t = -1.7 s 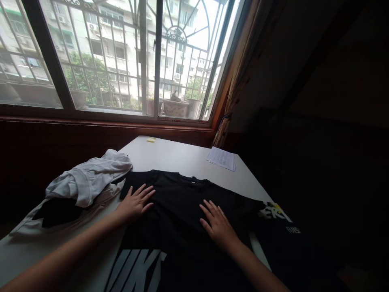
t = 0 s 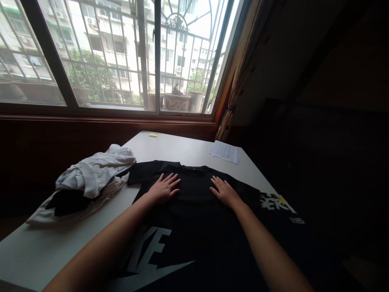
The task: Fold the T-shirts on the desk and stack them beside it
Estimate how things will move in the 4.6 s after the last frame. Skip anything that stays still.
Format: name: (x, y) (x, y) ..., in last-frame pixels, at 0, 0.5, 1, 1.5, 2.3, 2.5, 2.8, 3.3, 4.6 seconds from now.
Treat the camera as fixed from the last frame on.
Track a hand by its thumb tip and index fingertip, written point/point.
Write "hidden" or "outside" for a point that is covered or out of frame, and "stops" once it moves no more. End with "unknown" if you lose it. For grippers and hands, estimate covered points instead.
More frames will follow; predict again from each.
black Nike T-shirt: (191, 235) (192, 243) (186, 250) (187, 254) (189, 249) (188, 243) (189, 235) (189, 228) (191, 226)
left hand: (178, 191)/(181, 181) (169, 219)/(175, 202) (145, 245)/(154, 220) (147, 254)/(154, 228) (151, 239)/(157, 215) (155, 227)/(160, 206) (159, 217)/(162, 198) (163, 206)/(164, 188) (171, 198)/(169, 184)
right hand: (211, 189)/(211, 179) (222, 230)/(220, 211) (223, 247)/(222, 222) (231, 261)/(231, 231) (227, 239)/(229, 216) (225, 225)/(227, 206) (223, 214)/(225, 198) (221, 204)/(224, 191) (221, 207)/(225, 195)

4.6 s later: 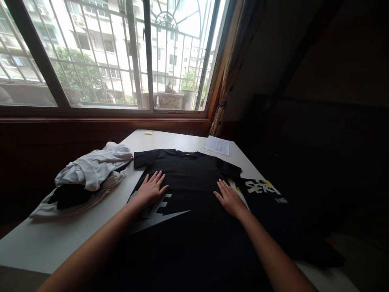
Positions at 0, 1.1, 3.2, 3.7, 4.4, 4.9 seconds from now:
left hand: (169, 187)/(166, 175) (167, 201)/(165, 185) unknown
right hand: (215, 193)/(218, 182) (216, 203)/(219, 190) unknown

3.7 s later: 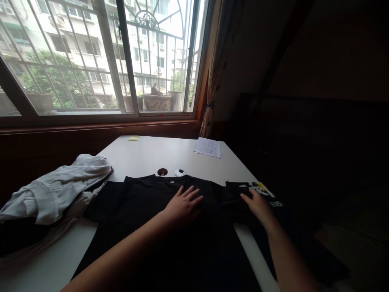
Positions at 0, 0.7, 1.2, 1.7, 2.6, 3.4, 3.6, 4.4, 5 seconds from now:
left hand: (199, 211)/(203, 196) (219, 219)/(219, 204) (198, 189)/(202, 185) (193, 195)/(198, 182) (208, 207)/(210, 195) (188, 200)/(197, 187) (190, 196)/(196, 186) (192, 198)/(198, 193) (195, 198)/(199, 188)

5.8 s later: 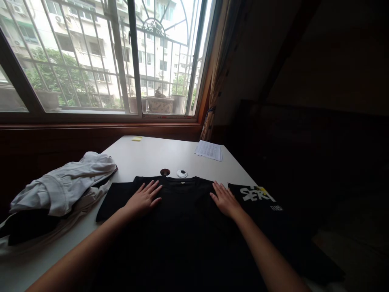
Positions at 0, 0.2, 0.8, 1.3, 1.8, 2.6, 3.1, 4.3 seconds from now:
black Nike T-shirt: (179, 241) (179, 241) (177, 239) (176, 238) (175, 238) (169, 238) (176, 242) (177, 240)
left hand: (162, 200)/(164, 187) (154, 199)/(156, 186) (130, 188)/(133, 179) (122, 191)/(121, 180) (116, 188)/(116, 183) (122, 182)/(129, 175) (132, 218)/(135, 208) (119, 224)/(124, 221)

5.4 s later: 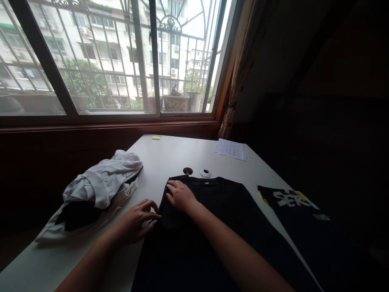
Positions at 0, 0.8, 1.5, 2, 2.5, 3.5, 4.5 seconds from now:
black Nike T-shirt: (210, 241) (210, 241) (209, 239) (207, 236) (206, 236) (209, 245) (207, 233)
left hand: (156, 222)/(164, 221) (157, 226)/(162, 230) (156, 228)/(160, 231) (156, 228)/(162, 230) (157, 229)/(162, 232) (160, 219)/(169, 213) (156, 216)/(161, 214)
right hand: (168, 193)/(166, 186) (171, 185)/(167, 178) (163, 195)/(164, 182) (161, 191)/(163, 179) (162, 191)/(163, 179) (257, 223)/(251, 215) (219, 191)/(219, 180)

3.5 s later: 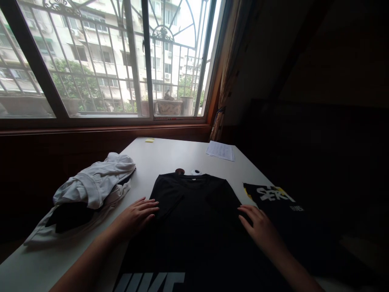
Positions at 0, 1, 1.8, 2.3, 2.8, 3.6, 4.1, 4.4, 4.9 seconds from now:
black Nike T-shirt: (198, 238) (196, 227) (197, 228) (200, 229) (208, 227) (213, 230) (215, 229) (213, 229) (211, 231)
left hand: (152, 216)/(161, 210) (148, 213)/(153, 211) (145, 215)/(148, 217) (147, 216)/(149, 217) (148, 220)/(151, 222) (143, 209)/(147, 202) (145, 213)/(148, 212) (144, 213)/(150, 203) (142, 213)/(147, 204)
right hand: (240, 215)/(236, 209) (208, 189)/(209, 179) (240, 198)/(239, 194) (290, 238)/(296, 242) (283, 208)/(285, 209) (295, 232)/(293, 218) (280, 201)/(286, 195) (282, 217)/(280, 207) (295, 239)/(289, 217)

